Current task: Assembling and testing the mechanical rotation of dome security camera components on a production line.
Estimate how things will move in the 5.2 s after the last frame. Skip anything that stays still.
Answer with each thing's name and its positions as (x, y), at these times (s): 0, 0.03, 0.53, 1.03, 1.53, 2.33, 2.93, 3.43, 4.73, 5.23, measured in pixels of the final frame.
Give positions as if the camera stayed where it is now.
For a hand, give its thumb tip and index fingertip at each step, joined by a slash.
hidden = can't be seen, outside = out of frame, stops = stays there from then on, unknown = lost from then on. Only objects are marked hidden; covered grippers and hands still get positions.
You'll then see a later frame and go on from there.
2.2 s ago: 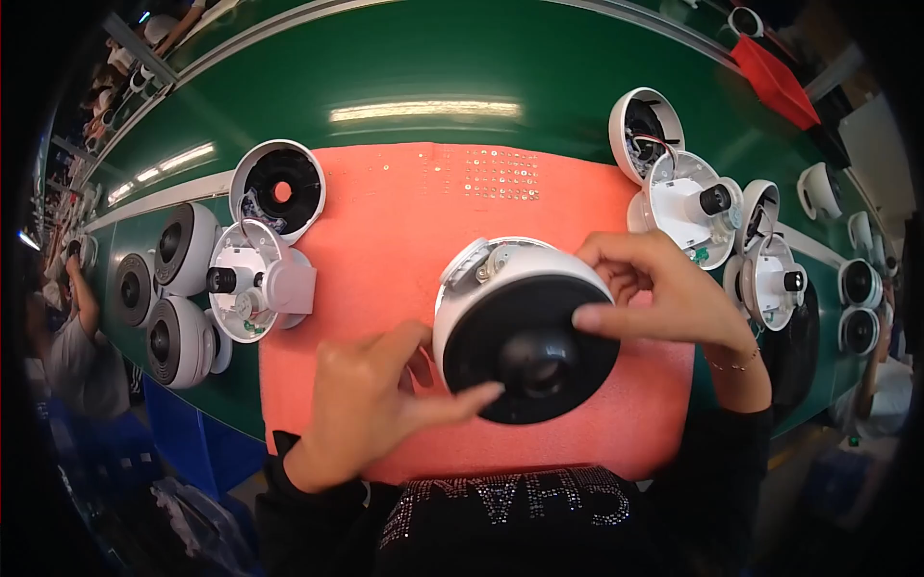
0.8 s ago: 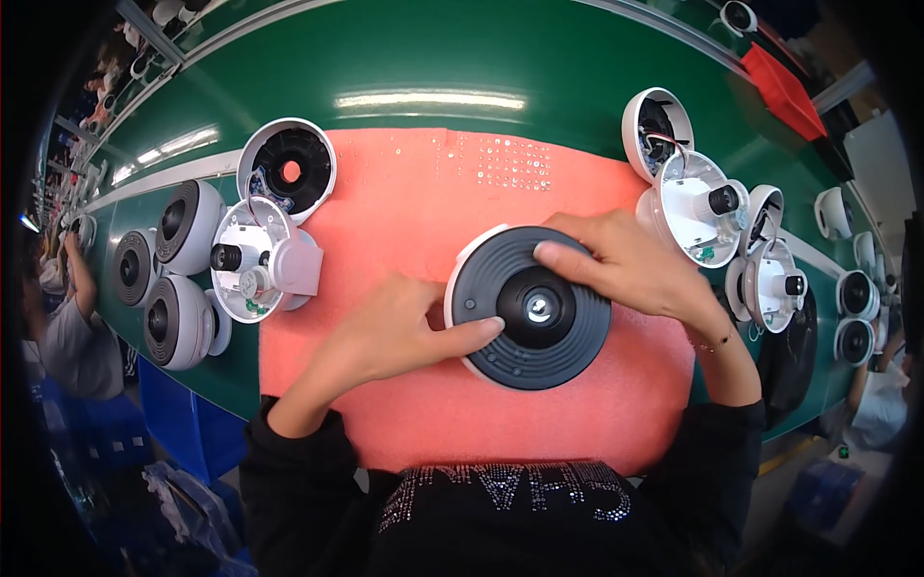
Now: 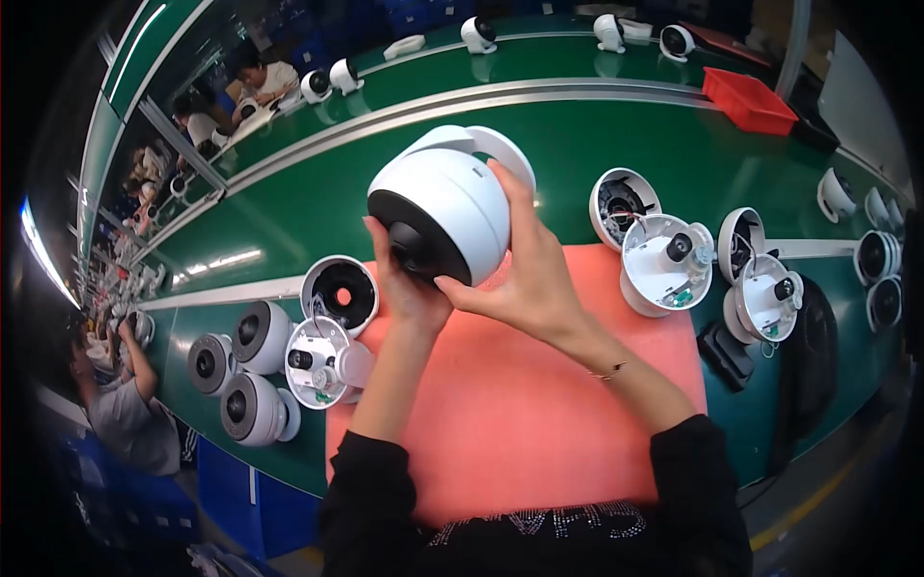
white dome camera with black face: (445, 209) (446, 205) (517, 170) (460, 166) (452, 186) (675, 182) stops
white dome camera with black face: (654, 248) (654, 248) (654, 248) (654, 248) (660, 252) (656, 353) (586, 460) (588, 458) (583, 450) (575, 444)
left hand: (367, 226)/(418, 199) (364, 220)/(414, 191) (491, 178)/(497, 177) (498, 197)/(428, 173) (448, 178)/(449, 189) (636, 329)/(632, 263) (524, 460)/(534, 382) (537, 507)/(514, 449) (545, 470)/(488, 447) (542, 470)/(486, 445)
right hand: (459, 287)/(504, 166) (453, 280)/(503, 162) (536, 179)/(553, 165) (548, 182)/(574, 142) (585, 223)/(575, 173) (646, 460)/(679, 438) (662, 495)/(670, 451) (622, 507)/(647, 451) (623, 408)/(646, 423) (589, 479)/(585, 433)

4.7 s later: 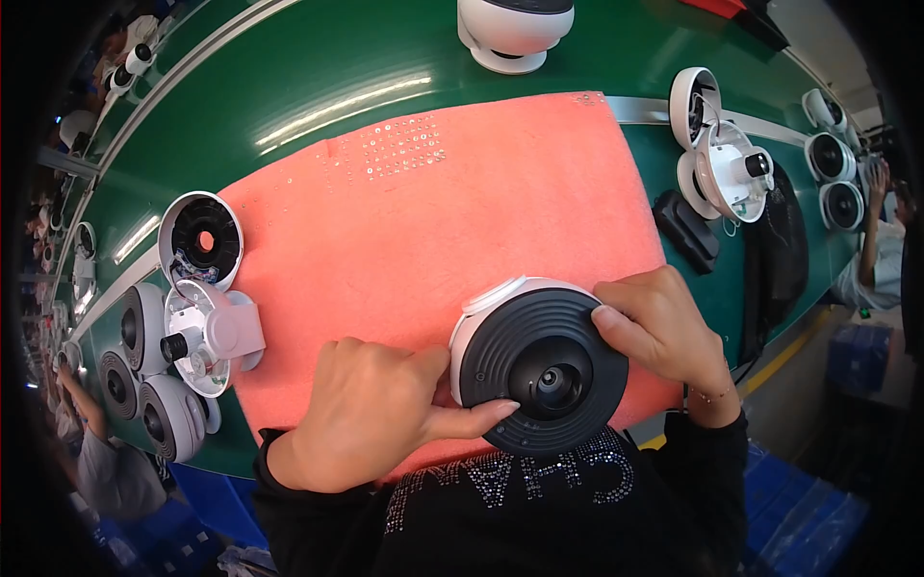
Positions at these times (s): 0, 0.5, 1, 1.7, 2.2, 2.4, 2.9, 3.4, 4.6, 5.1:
white dome camera with black face: (540, 366) (526, 367) (525, 366) (534, 369) (464, 276) (405, 155) (358, 47) (425, 27) (492, 10) (492, 10)
white dome camera with black face: (722, 159) (722, 159) (722, 159) (722, 159) (722, 159) (722, 159) (722, 159) (722, 159) (523, 229) (473, 282)
left hand: (500, 414)/(419, 394) (496, 415)/(416, 392) (494, 418)/(415, 395) (500, 398)/(455, 357) (474, 341)/(399, 196) (354, 204)/(344, 112) (273, 78)/(329, 36) (401, 68)/(376, 69) (367, 249)/(451, 260) (315, 368)/(353, 264)
right hand: (589, 317)/(617, 328) (563, 426)/(547, 369) (562, 441)/(511, 402) (554, 340)/(548, 279) (480, 307)/(491, 174) (433, 203)/(447, 45) (361, 110)/outside (457, 28)/(475, 56) (640, 258)/(609, 195) (570, 316)/(639, 205)

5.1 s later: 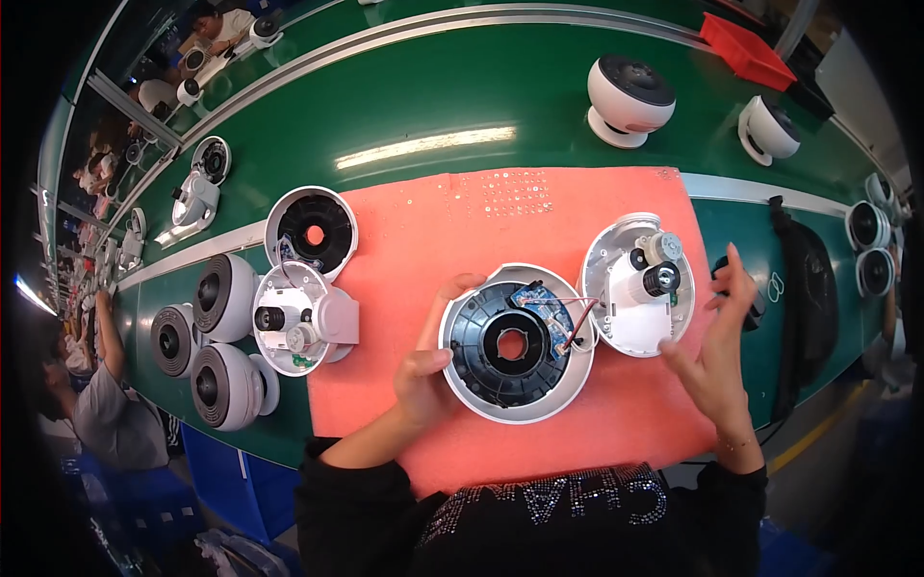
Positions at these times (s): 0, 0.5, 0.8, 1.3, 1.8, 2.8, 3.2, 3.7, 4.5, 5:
white dome camera with black face: (575, 314) (627, 326) (668, 308) (638, 383) (634, 379) (640, 371) (644, 385) (631, 392) (643, 382) (647, 372)
left hand: (444, 355)/(482, 278) (516, 370)/(536, 305) (606, 325)/(594, 246) (593, 423)/(595, 332) (600, 412)/(550, 372) (608, 394)/(549, 366) (613, 423)/(593, 379) (568, 474)/(594, 423) (604, 440)/(591, 399) (622, 381)/(569, 365)
right hand: (656, 345)/(714, 258) (604, 435)/(590, 396) (730, 344)/(745, 272) (695, 413)/(704, 357) (690, 359)/(707, 363) (670, 410)/(681, 342) (694, 419)/(708, 325) (659, 493)/(693, 426) (687, 441)/(702, 388) (700, 325)/(711, 350)

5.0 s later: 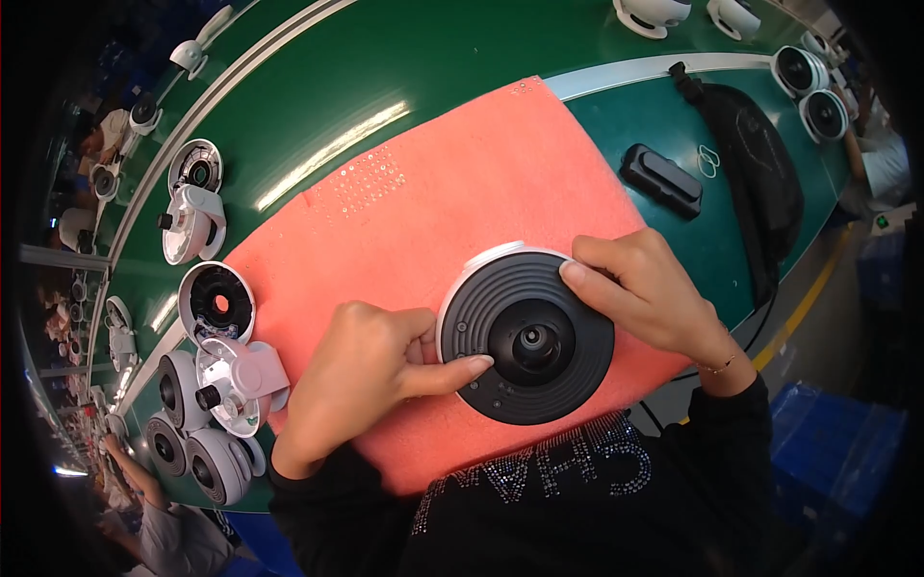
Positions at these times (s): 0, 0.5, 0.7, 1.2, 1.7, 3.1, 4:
white dome camera with black face: (525, 335) (562, 274) (574, 259) (597, 225) (581, 225) (325, 44) (498, 10)
white dome camera with black face: (193, 202) (193, 202) (193, 202) (193, 202) (193, 202) (193, 202) (327, 87)
left hand: (478, 366)/(425, 360) (500, 345)/(441, 345) (503, 343)/(443, 337) (523, 332)/(468, 321) (523, 336)/(461, 325) (234, 115)/(288, 53) (292, 123)/(283, 130)
right hand: (562, 273)/(599, 288) (574, 343)/(573, 277) (594, 359)/(534, 322) (599, 332)/(537, 273) (599, 368)/(558, 294) (356, 141)/outside (472, 60)/(535, 18)

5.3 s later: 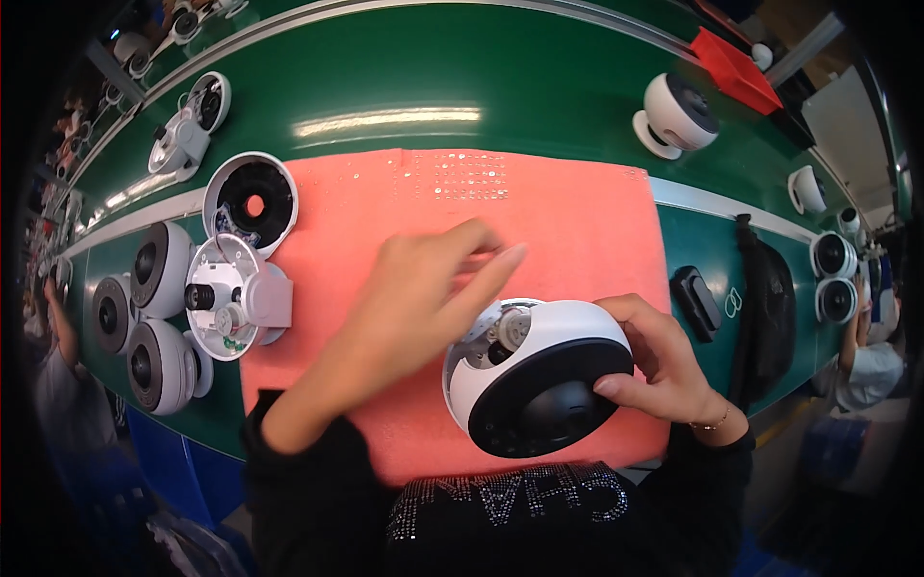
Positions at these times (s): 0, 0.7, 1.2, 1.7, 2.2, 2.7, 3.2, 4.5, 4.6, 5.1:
white dome camera with black face: (539, 376) (522, 372) (514, 373) (507, 367) (503, 331) (367, 78) (495, 16) (623, 62) stops
white dome camera with black face: (185, 133) (185, 133) (185, 133) (185, 133) (185, 133) (185, 133) (185, 133) (395, 33) (416, 31) (526, 126)
left hand: (521, 274)/(505, 273) (490, 438)/(420, 417) (490, 427)/(415, 417) (473, 413)/(405, 403) (489, 424)/(443, 286) (257, 95)/(347, 57) (388, 4)/(443, 21) (314, 41)/(308, 40) (333, 32)/(324, 29) (396, 38)/(420, 27)
right hand: (592, 391)/(584, 318) (561, 341)/(586, 329) (547, 342)/(575, 311) (545, 435)/(508, 342) (515, 424)/(532, 268) (419, 228)/(524, 19) (481, 79)/(540, 25) (511, 151)/(472, 100) (539, 166)/(488, 127) (633, 244)/(630, 236)

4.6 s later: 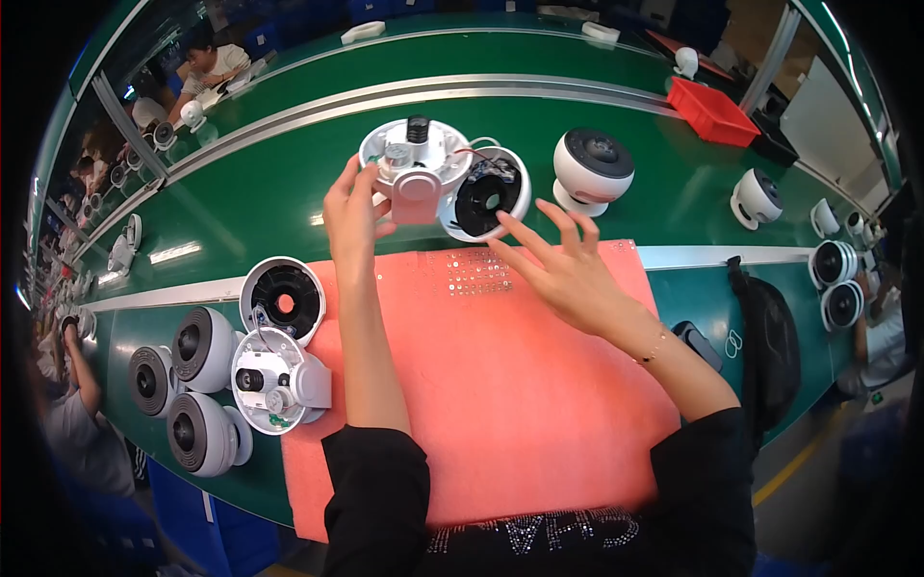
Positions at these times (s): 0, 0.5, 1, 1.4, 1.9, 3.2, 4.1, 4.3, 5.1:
white dome camera with black face: (439, 176) (527, 251) (551, 420) (553, 424) (553, 420) (544, 426) (536, 422) (546, 387) (475, 229)
left hand: (368, 166)/(356, 159) (421, 174)/(437, 159) (572, 383)/(573, 390) (474, 414)/(473, 400) (476, 475)/(480, 457) (506, 459)/(442, 443) (511, 447)/(496, 401) (527, 458)/(518, 344) (379, 208)/(424, 185)
right hand: (550, 272)/(503, 245) (636, 323)/(629, 317) (630, 423)/(612, 372) (611, 437)/(610, 383) (612, 423)/(614, 364) (569, 386)/(596, 380) (560, 405)/(554, 353) (556, 436)/(569, 312) (474, 293)/(530, 179)

